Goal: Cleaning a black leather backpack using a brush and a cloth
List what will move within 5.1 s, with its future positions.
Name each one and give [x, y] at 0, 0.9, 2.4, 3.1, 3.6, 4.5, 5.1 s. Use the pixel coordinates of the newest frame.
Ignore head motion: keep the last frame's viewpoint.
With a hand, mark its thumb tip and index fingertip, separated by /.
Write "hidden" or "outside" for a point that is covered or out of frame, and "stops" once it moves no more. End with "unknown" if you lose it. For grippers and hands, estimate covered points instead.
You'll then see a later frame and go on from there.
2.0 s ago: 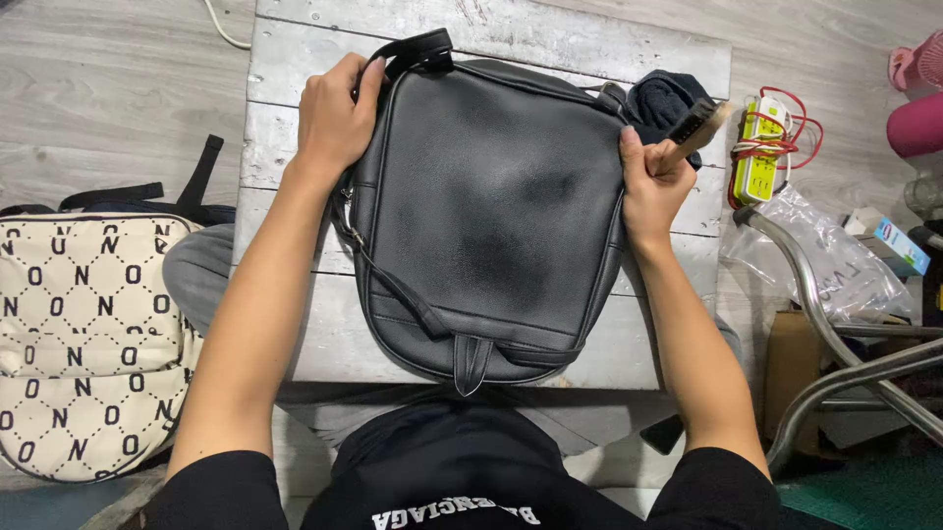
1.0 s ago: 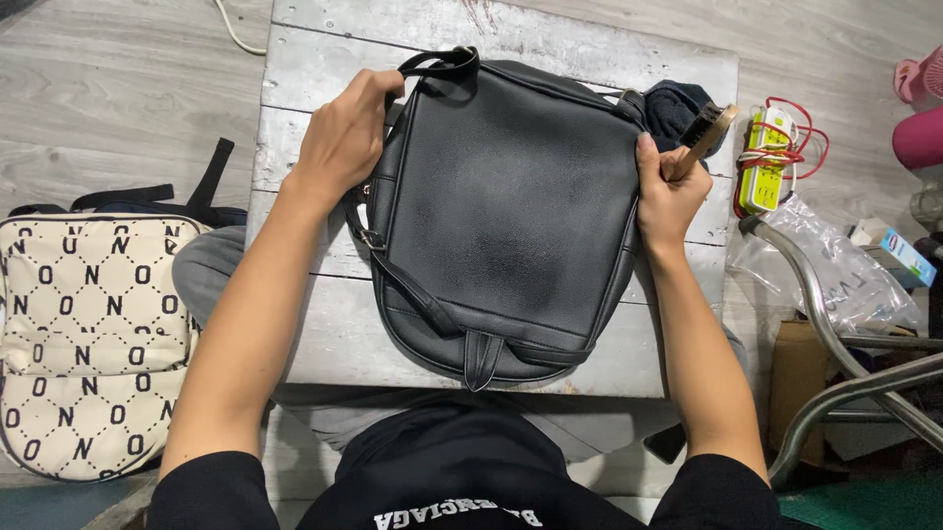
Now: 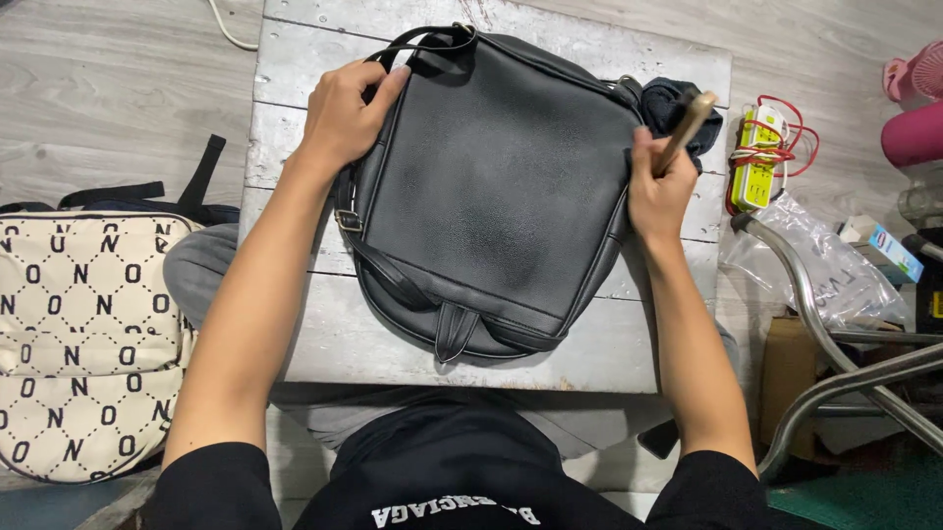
wooden-handled brush: [679, 137] [527, 130] [453, 135] [480, 68] [473, 82] [453, 151] [442, 236]
left hand: [404, 73]/[382, 104] [405, 75]/[390, 101] [405, 64]/[388, 104] [397, 69]/[363, 55] [394, 69]/[405, 57] [415, 93]/[409, 65] [417, 93]/[414, 71]
right hand: [640, 135]/[639, 165] [553, 142]/[534, 102] [463, 143]/[442, 107] [483, 73]/[483, 43] [478, 98]/[480, 63] [469, 168]/[450, 127] [462, 253]/[425, 218]

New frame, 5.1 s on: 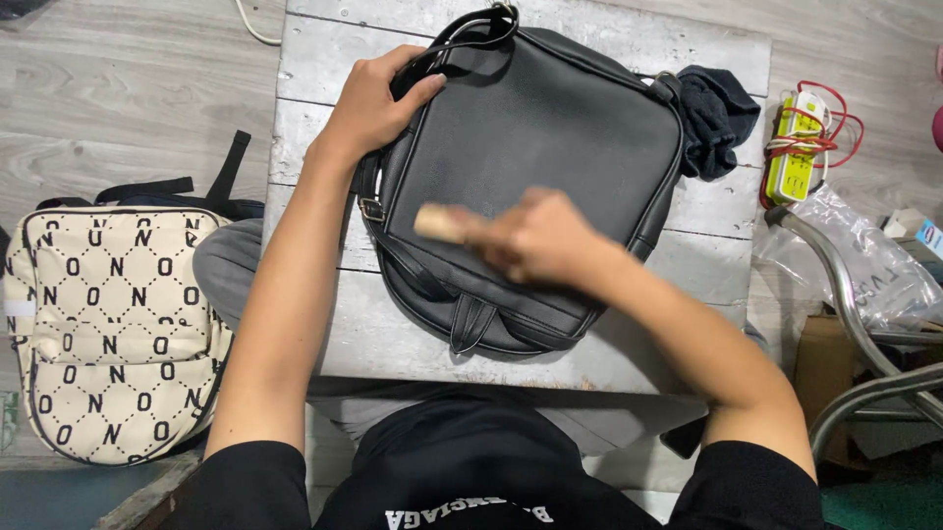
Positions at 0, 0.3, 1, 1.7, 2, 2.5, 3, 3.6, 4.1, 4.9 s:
wooden-handled brush: [463, 230] [470, 228] [550, 64] [537, 122] [479, 243] [476, 246] [517, 209] [525, 219] [497, 281] [497, 273]
left hand: [438, 84]/[435, 61] [437, 84]/[433, 62] [438, 85]/[432, 65] [438, 84]/[432, 63] [439, 83]/[433, 61] [438, 84]/[432, 63] [438, 83]/[432, 64] [435, 83]/[432, 63] [431, 82]/[426, 62] [426, 76]/[418, 47]
right hand: [482, 248]/[446, 212] [491, 240]/[462, 210] [562, 76]/[549, 36] [559, 131]/[533, 96] [503, 254]/[473, 230] [500, 256]/[461, 232] [542, 236]/[512, 185] [545, 237]/[522, 195] [516, 293]/[481, 266] [518, 282]/[494, 261]

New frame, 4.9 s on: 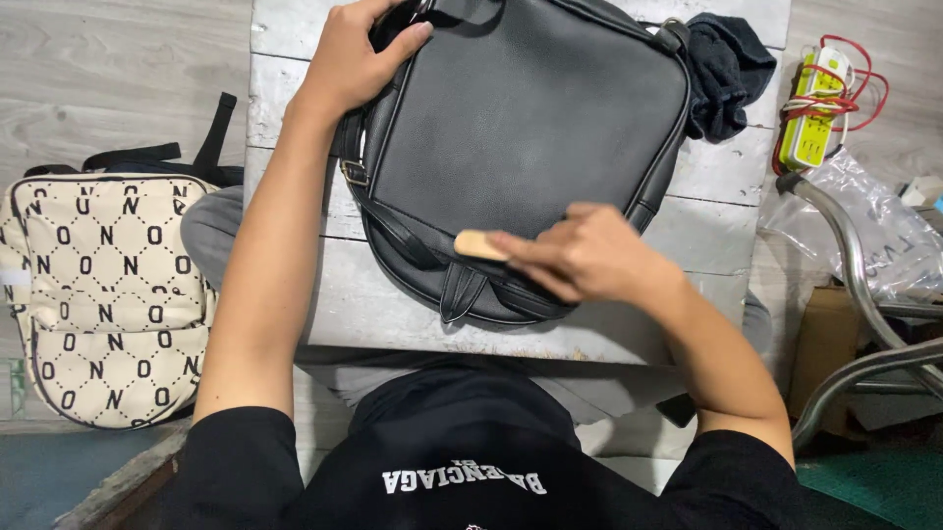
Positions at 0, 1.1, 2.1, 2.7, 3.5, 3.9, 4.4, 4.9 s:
wooden-handled brush: [498, 249] [527, 203] [488, 238] [575, 129] [546, 163] [528, 179] [569, 138] [616, 96]
left hand: [425, 34]/[416, 1] [426, 35]/[420, 15] [419, 29]/[414, 8] [421, 26]/[402, 11] [416, 32]/[400, 18] [413, 24]/[394, 16] stops
right hand: [520, 259]/[494, 236] [545, 220]/[516, 179] [506, 250]/[476, 225] [585, 138]/[581, 105] [571, 178]/[543, 145] [549, 186]/[523, 166] [586, 149]/[566, 112] [626, 109]/[626, 77]

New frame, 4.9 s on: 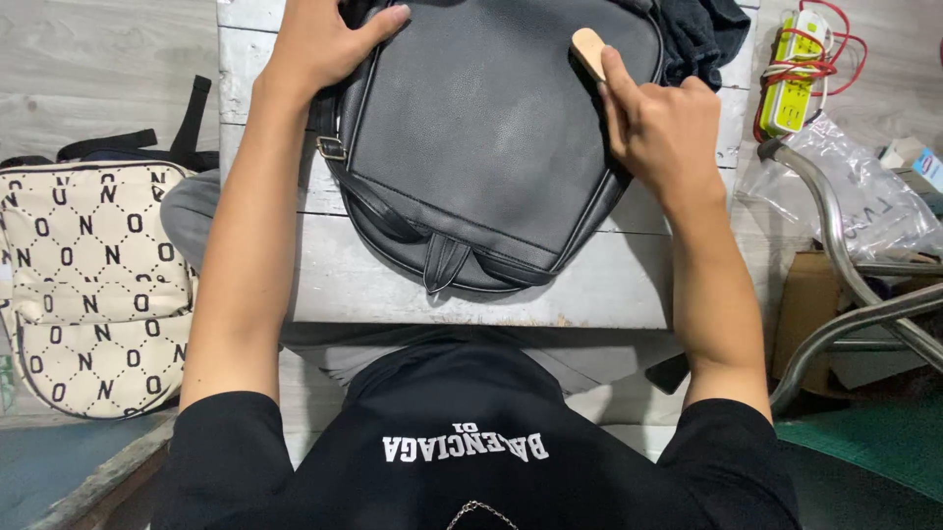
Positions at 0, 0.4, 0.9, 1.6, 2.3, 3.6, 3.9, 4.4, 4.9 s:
black leather backpack: [495, 115] [495, 121] [477, 111] [470, 91] [468, 95] [470, 86] [477, 84] stops
wooden-handled brush: [601, 68] [587, 78] [564, 109] [582, 87] [613, 68] outside [420, 82] outside [444, 105]
left hand: [400, 21]/outside [411, 31]/[347, 50] [379, 10]/outside [379, 7]/outside [378, 7]/outside outside/[331, 10] outside/[327, 14] outside/[335, 24] outside/[331, 18]
right hand: [612, 80]/[610, 47] [603, 104]/[586, 67] [576, 115]/[550, 91] [594, 100]/[591, 69] [614, 78]/[605, 58] outside [439, 100]/[404, 54] outside [469, 126]/[422, 84]

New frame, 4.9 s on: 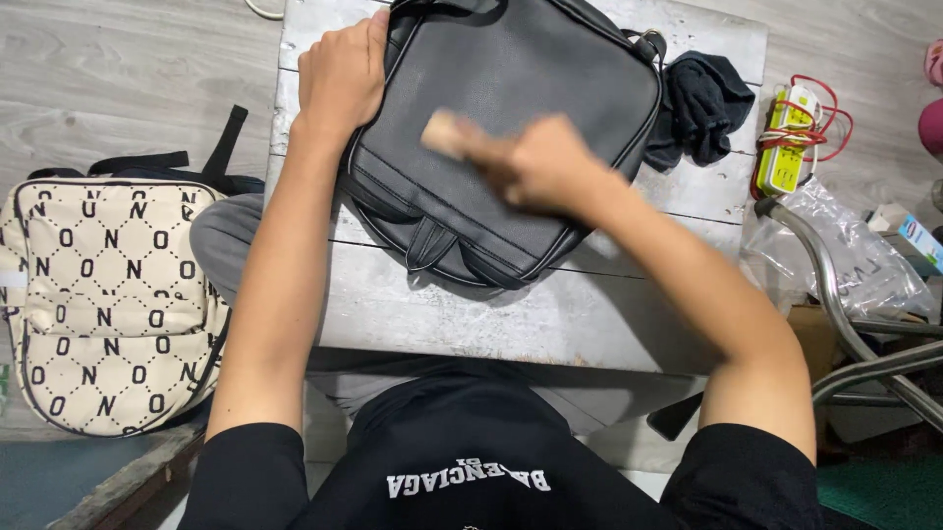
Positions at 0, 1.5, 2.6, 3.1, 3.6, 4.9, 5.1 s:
wooden-handled brush: [467, 144] [569, 184] [676, 207] stops
dark cloth: [701, 107] [701, 107] [701, 107] [705, 76] [506, 205] [465, 42] outside
left hand: [380, 17]/[365, 61] [379, 16]/[363, 65] [380, 17]/[365, 63] [404, 25]/[369, 54] [399, 29]/[368, 56] [395, 22]/[373, 61] [394, 20]/[376, 59]
right hand: [488, 164]/[449, 124] [564, 202]/[550, 152] [668, 120]/[732, 56] [701, 88]/[721, 45] [514, 230]/[495, 200] [471, 48]/[452, 24] [483, 19]/outside

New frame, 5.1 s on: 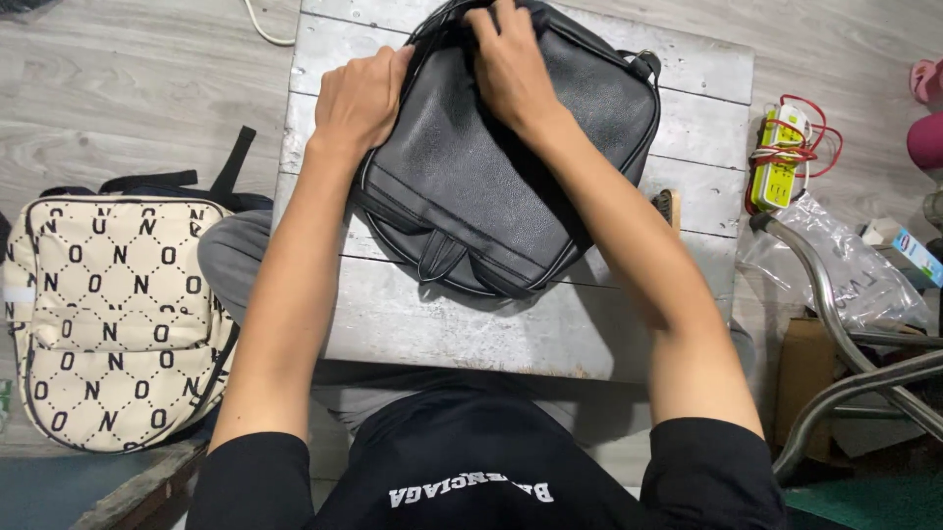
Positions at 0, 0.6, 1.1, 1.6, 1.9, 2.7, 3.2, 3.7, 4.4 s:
dark cloth: [497, 29] [413, 181] [526, 201] [475, 170] [502, 215] [534, 84] [419, 142] [410, 160] [563, 188]
right hand: [486, 49]/[469, 16] [412, 203]/[399, 188] [544, 213]/[524, 200] [490, 191]/[460, 167] [519, 238]/[495, 216] [521, 95]/[514, 62] [448, 178]/[407, 157] [436, 199]/[402, 187] [588, 198]/[554, 178]

